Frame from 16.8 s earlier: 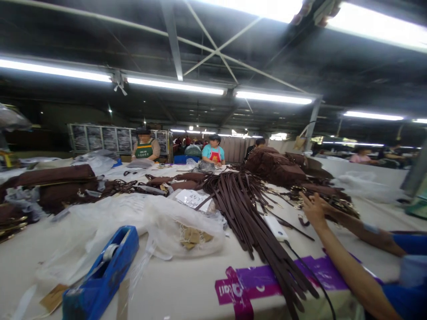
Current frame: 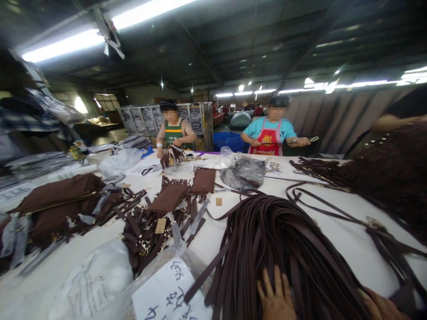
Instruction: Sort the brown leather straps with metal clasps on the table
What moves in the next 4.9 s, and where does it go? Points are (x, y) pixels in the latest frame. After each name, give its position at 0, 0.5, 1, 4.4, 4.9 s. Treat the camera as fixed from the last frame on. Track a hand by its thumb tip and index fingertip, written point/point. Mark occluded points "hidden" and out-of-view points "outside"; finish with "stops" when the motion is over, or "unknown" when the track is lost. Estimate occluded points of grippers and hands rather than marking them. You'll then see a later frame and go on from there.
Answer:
large bundle of brown leather straps: (284, 258) (283, 246) (281, 252) (297, 264) (292, 264)
left hand: (291, 300)/(286, 274) (291, 303)/(283, 255) (279, 285)/(281, 246) unknown

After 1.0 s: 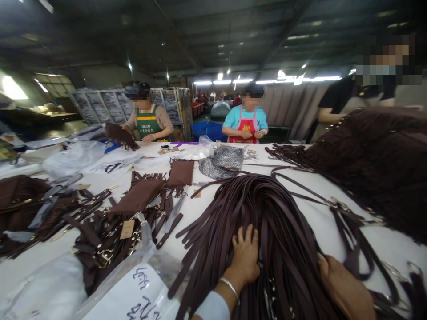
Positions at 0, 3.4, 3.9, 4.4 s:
large bundle of brown leather straps: (257, 236) (270, 247) (266, 248) (262, 249)

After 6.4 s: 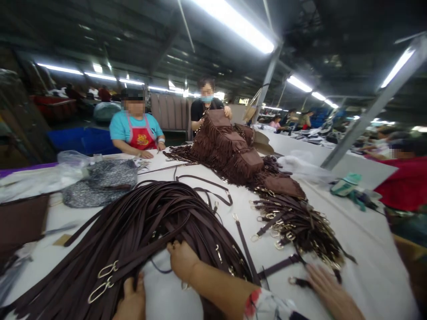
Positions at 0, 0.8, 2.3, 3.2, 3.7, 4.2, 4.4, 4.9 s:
large bundle of brown leather straps: (150, 229) (150, 237) (151, 252) stops
left hand: (121, 304)/(137, 276) (129, 286)/(131, 270) outside/(161, 304) outside outside outside outside outside
right hand: (171, 264)/(170, 257) (155, 263)/(154, 257) (171, 301)/(171, 290) outside outside (281, 305)/(274, 290) outside outside

